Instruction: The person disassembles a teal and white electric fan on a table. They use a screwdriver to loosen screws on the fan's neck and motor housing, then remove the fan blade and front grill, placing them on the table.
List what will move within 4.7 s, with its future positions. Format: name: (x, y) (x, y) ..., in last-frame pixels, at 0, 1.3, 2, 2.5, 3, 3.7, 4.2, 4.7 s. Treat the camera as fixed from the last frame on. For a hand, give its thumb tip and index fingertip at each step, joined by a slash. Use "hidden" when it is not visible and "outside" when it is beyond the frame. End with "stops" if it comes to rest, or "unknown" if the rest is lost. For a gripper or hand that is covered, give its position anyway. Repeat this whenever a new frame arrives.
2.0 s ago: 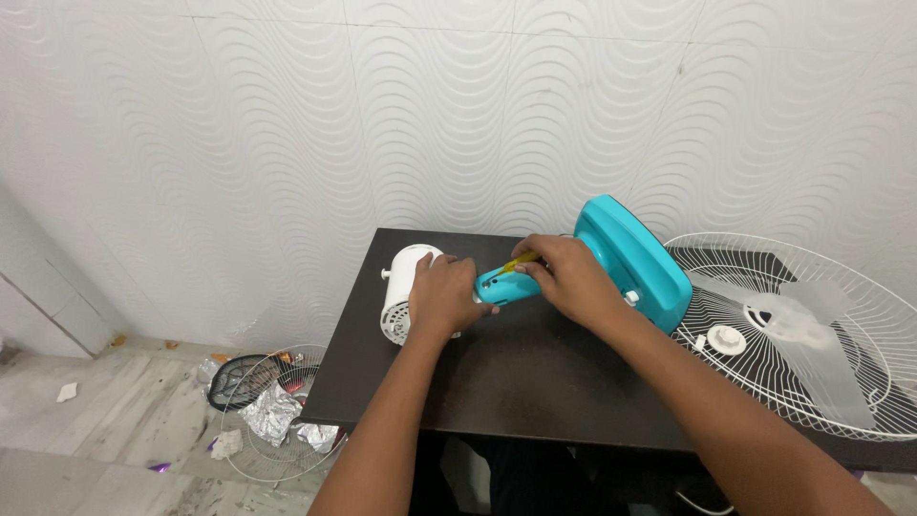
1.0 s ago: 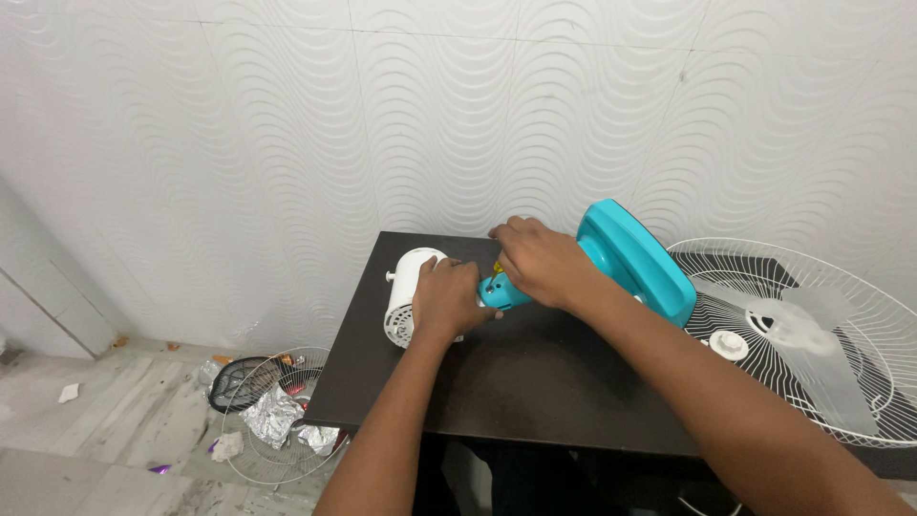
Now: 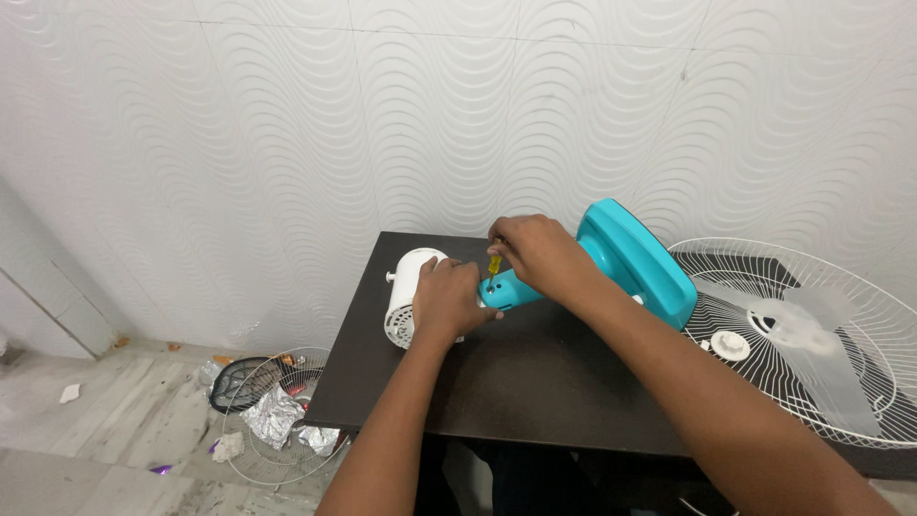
right hand: (489, 248)/(494, 240) (492, 254)/(499, 246) (492, 259)/(506, 242) (488, 253)/(517, 261) (502, 255)/(493, 244) (489, 255)/(504, 246) (489, 257)/(513, 255) (487, 255)/(499, 246)

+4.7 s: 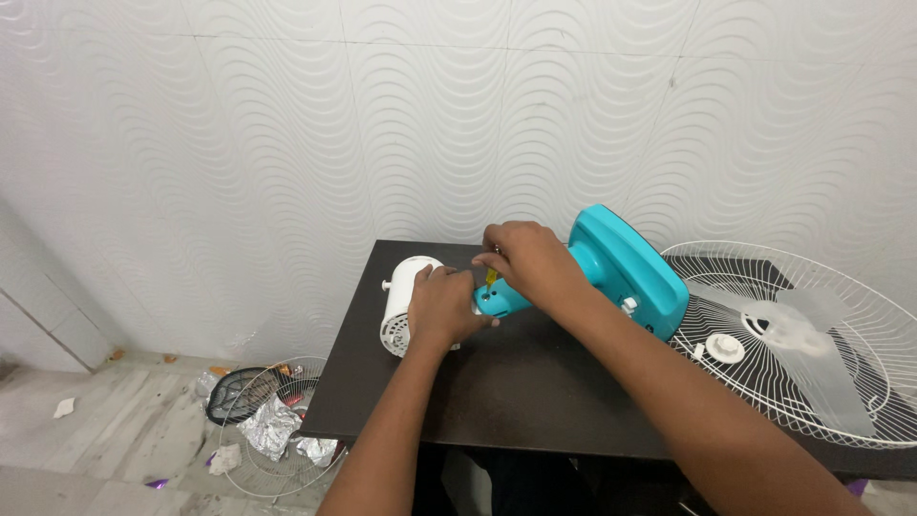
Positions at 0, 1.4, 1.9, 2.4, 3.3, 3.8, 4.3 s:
yellow screwdriver: (491, 274) (490, 279) (496, 268) (487, 269) (534, 311) (572, 369) (545, 363)
left hand: (495, 328)/(469, 298) (494, 328)/(469, 303) (477, 346)/(470, 297) (480, 337)/(471, 294) (474, 334)/(470, 294) (480, 330)/(469, 297) (474, 314)/(464, 292)
right hand: (482, 261)/(494, 251) (482, 248)/(510, 262) (505, 260)/(495, 251) (495, 262)/(496, 254) (556, 269)/(541, 261) (555, 274)/(544, 305) (548, 269)/(543, 293)

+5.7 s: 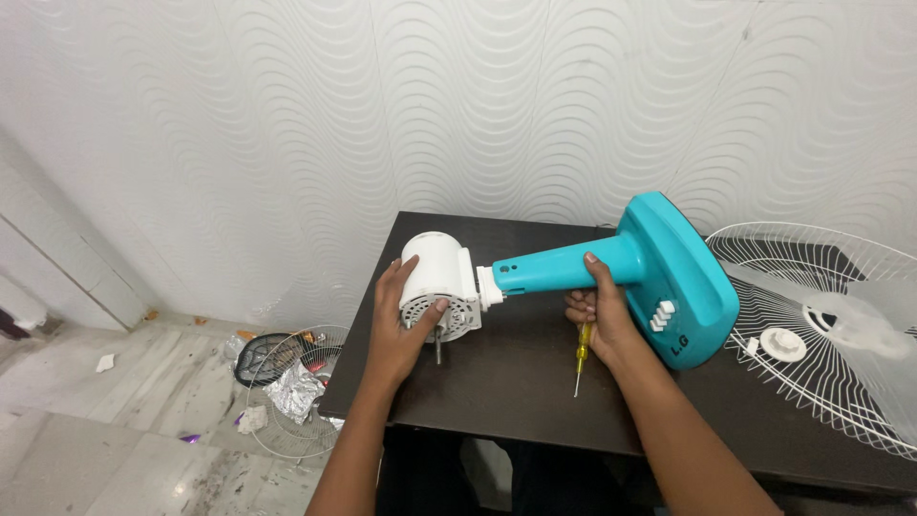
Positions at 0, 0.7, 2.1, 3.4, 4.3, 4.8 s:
yellow screwdriver: (582, 353) (581, 353) (582, 355) (582, 348) (574, 346) (558, 348)
left hand: (444, 302)/(415, 260) (445, 303)/(415, 261) (452, 314)/(411, 259) (443, 330)/(460, 307) (434, 252)/(435, 245) (404, 260)/(411, 258)
right hand: (588, 255)/(583, 279) (586, 253)/(585, 282) (573, 263)/(578, 279) (578, 264)/(580, 270) (581, 268)/(578, 232) (572, 258)/(572, 265)

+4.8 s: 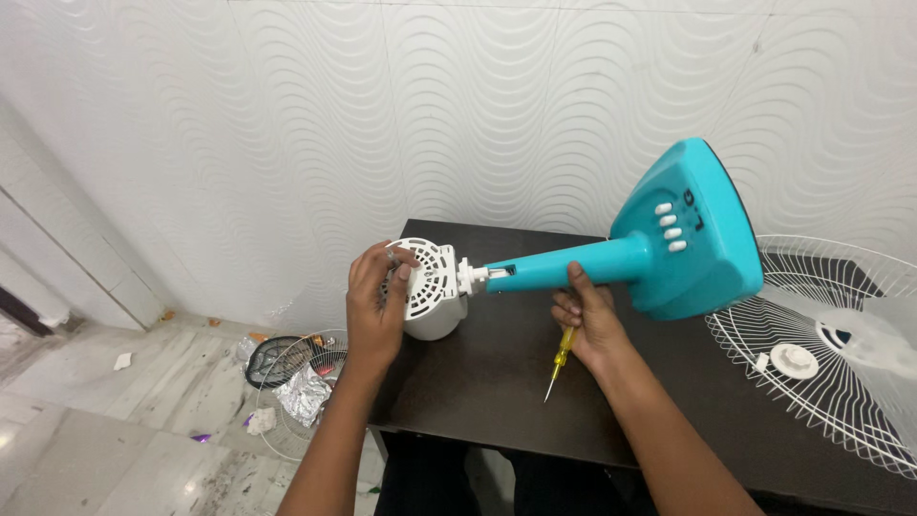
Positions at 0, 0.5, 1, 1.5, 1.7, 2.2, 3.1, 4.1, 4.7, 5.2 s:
teal and white fan body: (565, 267) (560, 273) (558, 272) (564, 280) (567, 275) (567, 273) (569, 274) (568, 268) (564, 251) (565, 246)
yellow screwdriver: (560, 358) (560, 359) (558, 361) (555, 355) (554, 349) (558, 357) (556, 298) (532, 251) (516, 256) (518, 257)
left hand: (405, 266)/(412, 264) (433, 251)/(429, 244) (438, 249)/(432, 245) (464, 335)/(443, 303) (462, 345)/(445, 292) (480, 317)/(481, 283) (556, 306)/(537, 304) (526, 304)/(497, 264) (523, 297)/(492, 252) (511, 268)/(489, 252)
right hand: (575, 268)/(576, 275) (575, 262)/(568, 280) (571, 264)/(557, 280) (604, 268)/(569, 271) (612, 275)/(579, 266) (618, 257)/(565, 280) (575, 283)/(571, 267) (546, 244)/(542, 224) (504, 261)/(531, 254) (498, 259)/(525, 271)

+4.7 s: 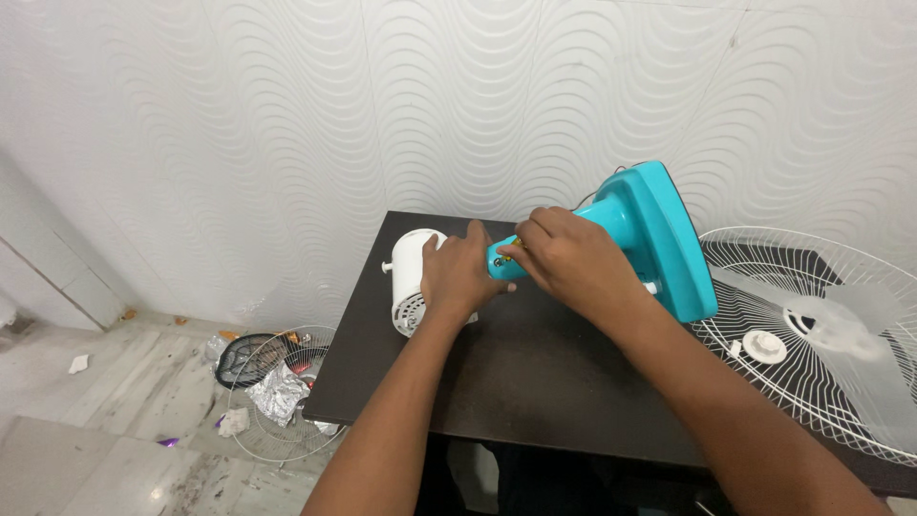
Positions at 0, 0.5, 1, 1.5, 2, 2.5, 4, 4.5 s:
teal and white fan body: (556, 244) (556, 238) (556, 243) (559, 242) (562, 242) (560, 252) (596, 256) (559, 256)
yellow screwdriver: (514, 248) (515, 249) (516, 249) (542, 275) (565, 299) (586, 321) (594, 356) (600, 345)
left hand: (514, 289)/(483, 244) (502, 260)/(480, 244) (516, 291)/(483, 246) (511, 283)/(485, 249) (517, 289)/(486, 249) (515, 290)/(489, 265) (660, 509)/(704, 449) (525, 301)/(508, 248)
right hand: (502, 253)/(529, 246) (494, 251)/(520, 263) (512, 257)/(514, 240) (514, 267)/(520, 261) (507, 247)/(530, 256) (618, 299)/(621, 326) (624, 338)/(627, 368) (604, 363)/(620, 360)

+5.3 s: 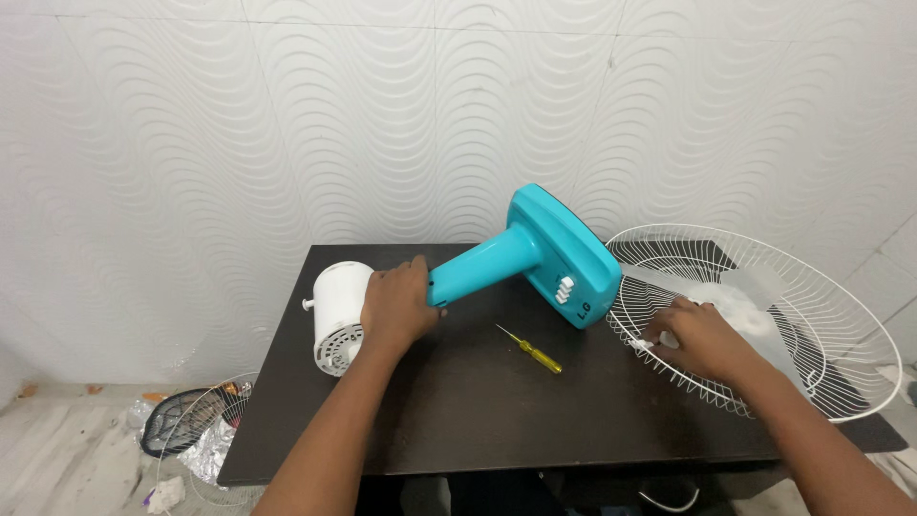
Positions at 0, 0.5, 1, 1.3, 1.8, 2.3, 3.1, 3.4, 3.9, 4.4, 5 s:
small white thumb screw: (640, 344) (654, 293) (564, 315) (508, 302) (434, 287) (430, 280) (426, 272) stops
left hand: (442, 315)/(423, 282) (444, 315)/(427, 264) (447, 318)/(423, 294) (444, 321)/(418, 288) (439, 319)/(422, 269) (440, 312)/(420, 283) (424, 286)/(426, 262) (416, 285)/(433, 272) (426, 277)/(417, 270) (421, 267)/(408, 269) (412, 257)/(401, 268)
right hand: (652, 353)/(643, 339) (660, 308)/(664, 300) (579, 318)/(561, 306) (506, 309)/(500, 299) (442, 286)/(429, 278) (435, 290)/(420, 277) (450, 279)/(433, 257) (454, 278)/(439, 263) (431, 284)/(424, 260) (430, 292)/(444, 287) (462, 288)/(442, 272)

